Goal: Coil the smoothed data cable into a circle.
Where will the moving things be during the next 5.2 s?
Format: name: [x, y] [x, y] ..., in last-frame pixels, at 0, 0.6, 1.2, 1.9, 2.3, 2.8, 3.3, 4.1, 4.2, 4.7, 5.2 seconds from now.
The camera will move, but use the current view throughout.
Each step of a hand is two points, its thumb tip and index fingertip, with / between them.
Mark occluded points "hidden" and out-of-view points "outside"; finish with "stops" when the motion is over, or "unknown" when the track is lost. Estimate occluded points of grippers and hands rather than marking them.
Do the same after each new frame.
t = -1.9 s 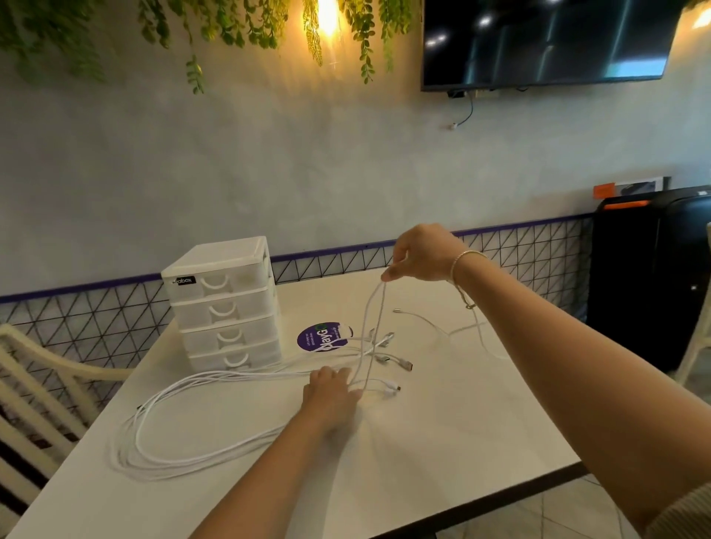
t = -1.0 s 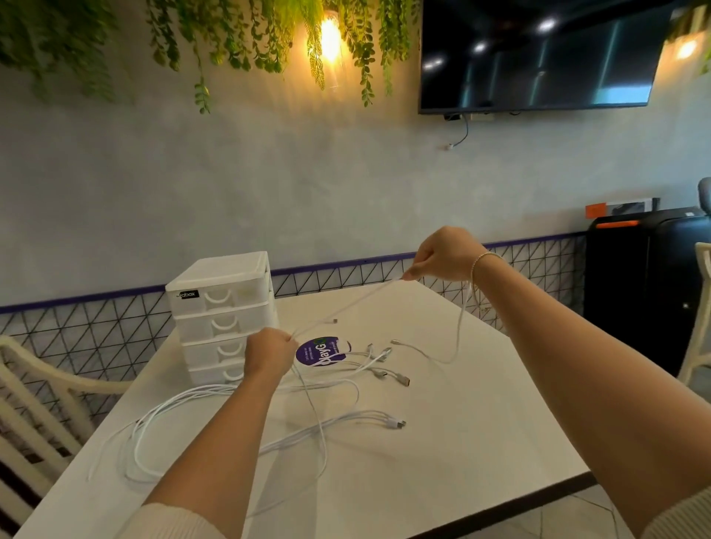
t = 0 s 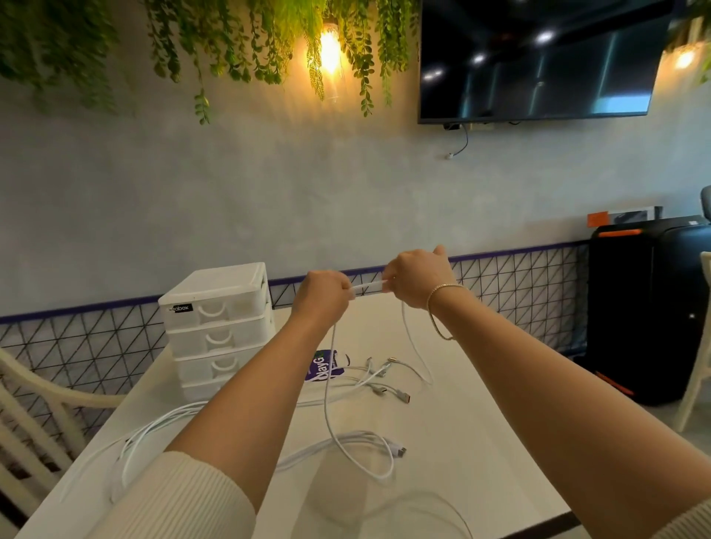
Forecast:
single white data cable: [329, 383] [303, 421] [282, 430] [312, 431] [309, 434] [314, 446] [319, 442] [303, 439] stops
bundle of white cables: [128, 450] [128, 450] [128, 450] [128, 450] [128, 450] [128, 450] [129, 457] [216, 474] [226, 406] [255, 451] [331, 397]
left hand: [347, 287]/[349, 290] [298, 339]/[297, 352] [277, 378]/[272, 369] [368, 338]/[371, 345] [350, 368]/[361, 361] [320, 401]/[304, 371] [293, 387]/[302, 380] [277, 290]/[285, 297] [272, 288]/[276, 286] [223, 282]/[239, 275] [167, 261]/[182, 283]
right hand: [384, 273]/[386, 279] [403, 327]/[400, 327] [422, 275]/[437, 290] [432, 315]/[434, 311] [461, 324]/[458, 327] [440, 383]/[448, 384] [427, 378]/[429, 372] [255, 359]/[276, 334] [247, 345]/[252, 341] [226, 340]/[231, 360] [303, 375]/[329, 382]

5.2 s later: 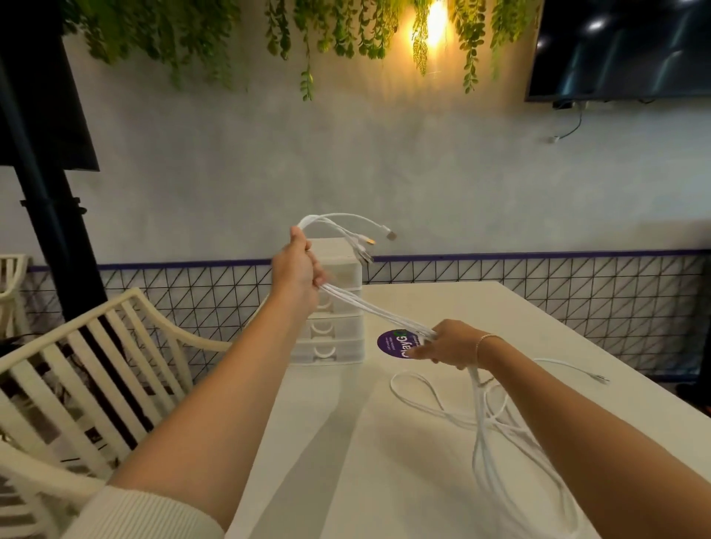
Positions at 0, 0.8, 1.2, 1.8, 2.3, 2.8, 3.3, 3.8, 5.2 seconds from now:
bundle of white cables: [472, 372] [465, 267] [419, 232] [384, 375] [347, 363] [395, 391] [375, 410] [378, 426] [430, 410]
left hand: [297, 226]/[311, 247] [249, 231]/[264, 253] [295, 247]/[306, 269] [311, 261]/[325, 284] [252, 289]/[267, 305] [204, 327]/[220, 343] [233, 328]/[250, 348] [243, 324]/[254, 343] [281, 348]/[296, 368]
right hand: [404, 349]/[430, 360] [512, 271]/[523, 299] [431, 211]/[436, 228] [432, 315]/[426, 301] [358, 372]/[394, 391] [447, 408]/[466, 407] [412, 398]/[378, 366] [410, 406]/[394, 422] [327, 368]/[345, 372]

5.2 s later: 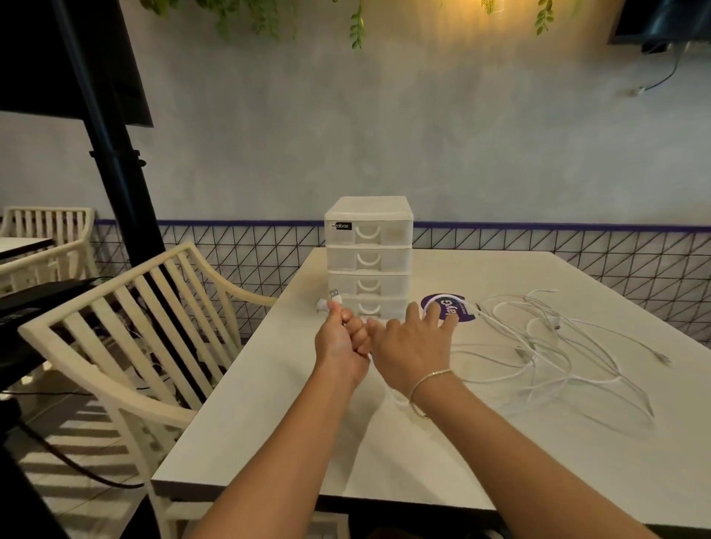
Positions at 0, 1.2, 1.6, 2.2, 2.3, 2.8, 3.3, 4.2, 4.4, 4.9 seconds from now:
bundle of white cables: [489, 367] [415, 394] [469, 379] [470, 413] [472, 410] [478, 410] [487, 409] [462, 251] [467, 203] [434, 209]
left hand: [333, 299]/[348, 318] [272, 322]/[305, 344] [283, 334]/[306, 345] [286, 320]/[327, 333] [300, 325]/[327, 329] [314, 329]/[335, 330] [291, 327]/[304, 349] [277, 295]/[293, 322] [317, 298]/[326, 320] [447, 192]/[458, 197]
right hand: [379, 320]/[395, 327] [400, 404]/[430, 408] [501, 397]/[514, 369] [326, 357]/[326, 346] [332, 358]/[334, 344] [340, 357]/[349, 365] [344, 371]/[351, 379] [451, 201]/[482, 236] [444, 158]/[482, 178] [415, 153]/[437, 172]

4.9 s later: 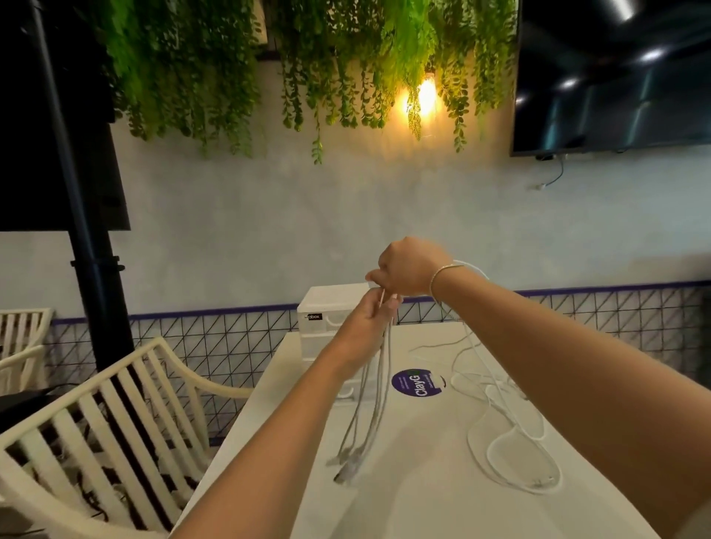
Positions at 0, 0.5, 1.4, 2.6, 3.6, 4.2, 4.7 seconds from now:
bundle of white cables: [387, 306] [407, 285] [417, 268] [445, 173] [425, 172] [412, 176] [365, 215]
left hand: [394, 293]/[404, 295] [368, 386]/[375, 394] [323, 274]/[314, 308] [312, 403]/[304, 414] [358, 324]/[364, 329] [363, 326]/[360, 305] [402, 83]/[418, 161]
right hand: [367, 265]/[386, 276] [391, 243]/[411, 257] [411, 241]/[447, 267] [446, 116]/[478, 143] [420, 122]/[452, 143] [407, 120]/[437, 142] [397, 107]/[407, 140]

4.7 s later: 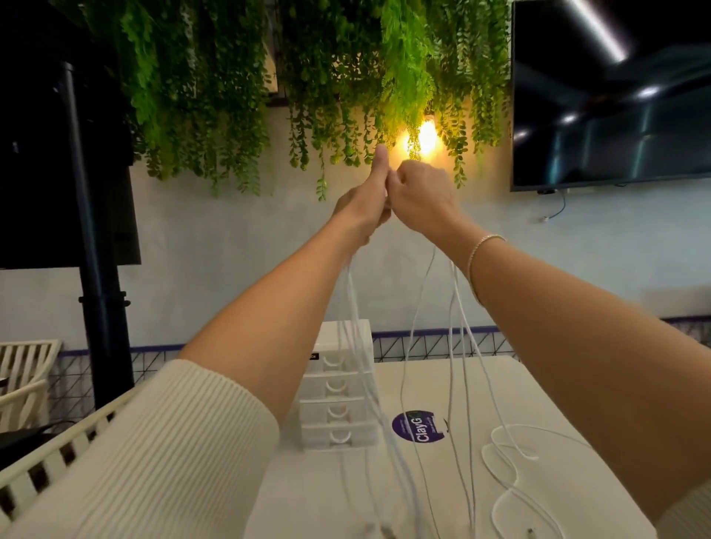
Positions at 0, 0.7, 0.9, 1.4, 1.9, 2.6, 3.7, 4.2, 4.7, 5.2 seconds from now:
bundle of white cables: [355, 261] [324, 227] [316, 230] [330, 222] [363, 238] [346, 237] [332, 238] [332, 236] [365, 294] [339, 301]
left hand: [387, 140]/[407, 210] [298, 184]/[290, 195] [291, 181]/[283, 191] [307, 171]/[298, 182] [354, 173]/[350, 191] [330, 180]/[318, 190] [305, 177]/[298, 182] [297, 176]/[299, 183] [344, 156]/[354, 177] [272, 176]/[282, 191]
right hand: [385, 160]/[396, 190] [430, 379]/[433, 390] [463, 437]/[464, 448] [470, 463]/[452, 445] [369, 229]/[360, 233] [397, 333]/[385, 319] [457, 457]/[455, 440] [465, 466]/[463, 437] [339, 227]/[333, 239] [341, 313]/[342, 333]

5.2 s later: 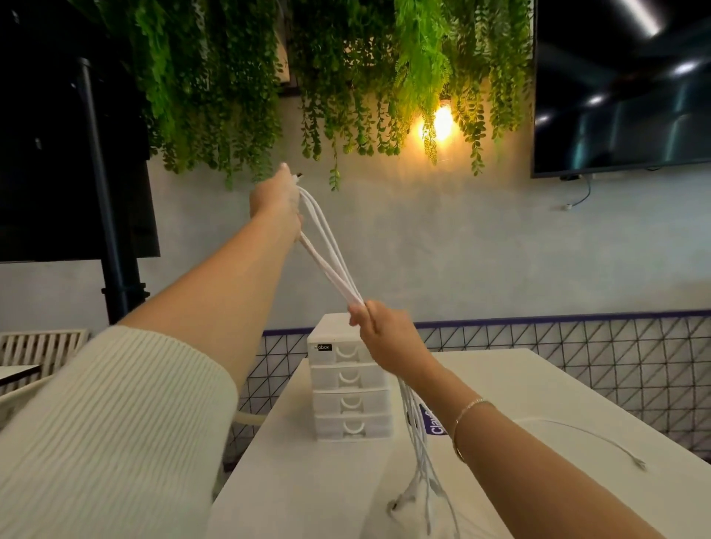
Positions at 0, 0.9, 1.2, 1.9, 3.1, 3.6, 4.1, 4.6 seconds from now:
bundle of white cables: [350, 291] [354, 313] [350, 314] [359, 313] [347, 315] [348, 313] [351, 319] [351, 313]
left hand: [281, 164]/[291, 180] [268, 176]/[271, 195] [266, 178]/[267, 195] [295, 175]/[305, 194] [273, 170]/[283, 185] [269, 163]/[280, 179] [268, 172]/[274, 189] [258, 162]/[267, 179]
right hand: [353, 303]/[353, 324] [432, 406]/[440, 402] [444, 416]/[430, 397] [388, 425]/[407, 351] [369, 365]/[361, 363] [408, 422]/[407, 412] [430, 427]/[414, 407] [424, 445]/[449, 453]

